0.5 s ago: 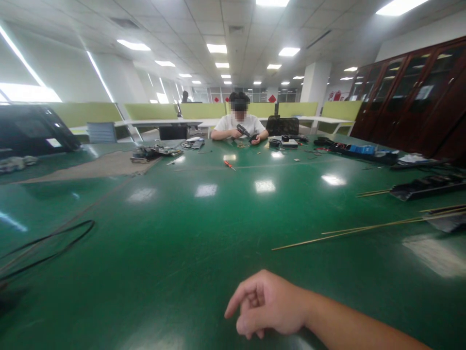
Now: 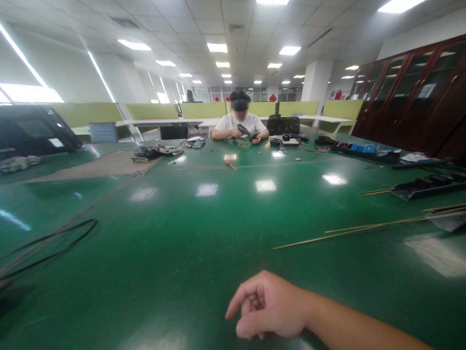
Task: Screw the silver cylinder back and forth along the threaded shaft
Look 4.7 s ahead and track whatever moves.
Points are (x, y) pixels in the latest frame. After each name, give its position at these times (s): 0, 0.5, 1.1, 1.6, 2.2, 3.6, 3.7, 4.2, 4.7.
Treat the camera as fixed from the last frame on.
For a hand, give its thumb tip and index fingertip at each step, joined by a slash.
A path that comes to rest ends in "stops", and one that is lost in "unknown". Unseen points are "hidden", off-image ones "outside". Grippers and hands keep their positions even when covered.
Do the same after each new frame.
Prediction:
silver cylinder with shaft: hidden (195, 300) (236, 278) stops
dark coil spring: hidden (206, 296) (249, 275) stops
right hand: (234, 346)/(227, 325) (252, 300)/(236, 280) (260, 287)/(247, 264) (256, 291)/(244, 277) (250, 286)/(247, 282) stops

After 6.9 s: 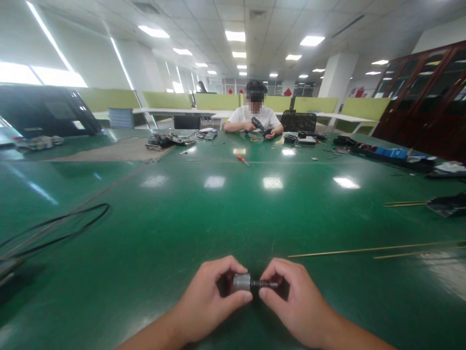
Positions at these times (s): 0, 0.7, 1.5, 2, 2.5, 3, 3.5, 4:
silver cylinder with shaft: (246, 283) (246, 281) (244, 279) (242, 275) (239, 274) (238, 275) (235, 272) (230, 258)
dark coil spring: (264, 284) (265, 282) (265, 280) (267, 276) (269, 276) stops
left hand: (252, 294)/(246, 283) (252, 294)/(246, 284) (250, 289)/(244, 278) (247, 287)/(242, 275) (246, 285)/(240, 276) (242, 285)/(237, 275) (240, 278)/(234, 273) (236, 260)/(230, 257)

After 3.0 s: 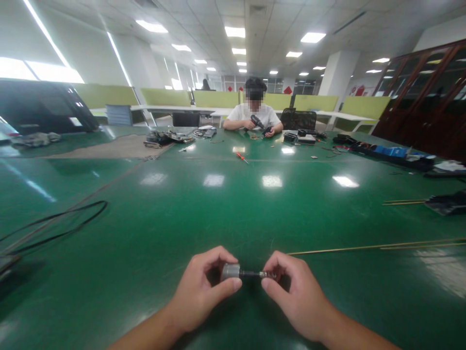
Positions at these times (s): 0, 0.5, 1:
silver cylinder with shaft: (237, 272) (234, 269) (229, 256)
left hand: (241, 282)/(236, 272) (238, 275)/(233, 270) (234, 258)/(229, 255)

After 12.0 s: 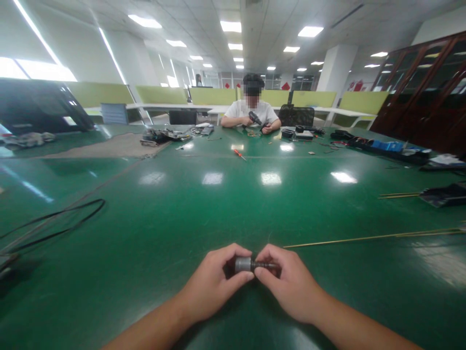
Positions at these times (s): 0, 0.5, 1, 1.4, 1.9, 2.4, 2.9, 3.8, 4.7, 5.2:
silver cylinder with shaft: (248, 264) (247, 262) (246, 262) (245, 261) (244, 259) (242, 257) (243, 258) (241, 257) stops
dark coil spring: (263, 264) (263, 263) (263, 262) (263, 261) (263, 259) (263, 258) (263, 259) (264, 258) stops
left hand: (251, 274)/(252, 261) (250, 273)/(252, 260) (250, 270)/(251, 259) (249, 269)/(250, 258) (247, 268)/(248, 256) (247, 266)/(247, 255) (247, 267)/(247, 256) (246, 264)/(245, 254) (243, 260)/(242, 250) (242, 260)/(241, 251)
right hand: (258, 270)/(257, 272) (258, 268)/(257, 271) (259, 266)/(260, 270) (260, 264)/(261, 270) (259, 263)/(260, 269) (259, 262)/(260, 269) stops

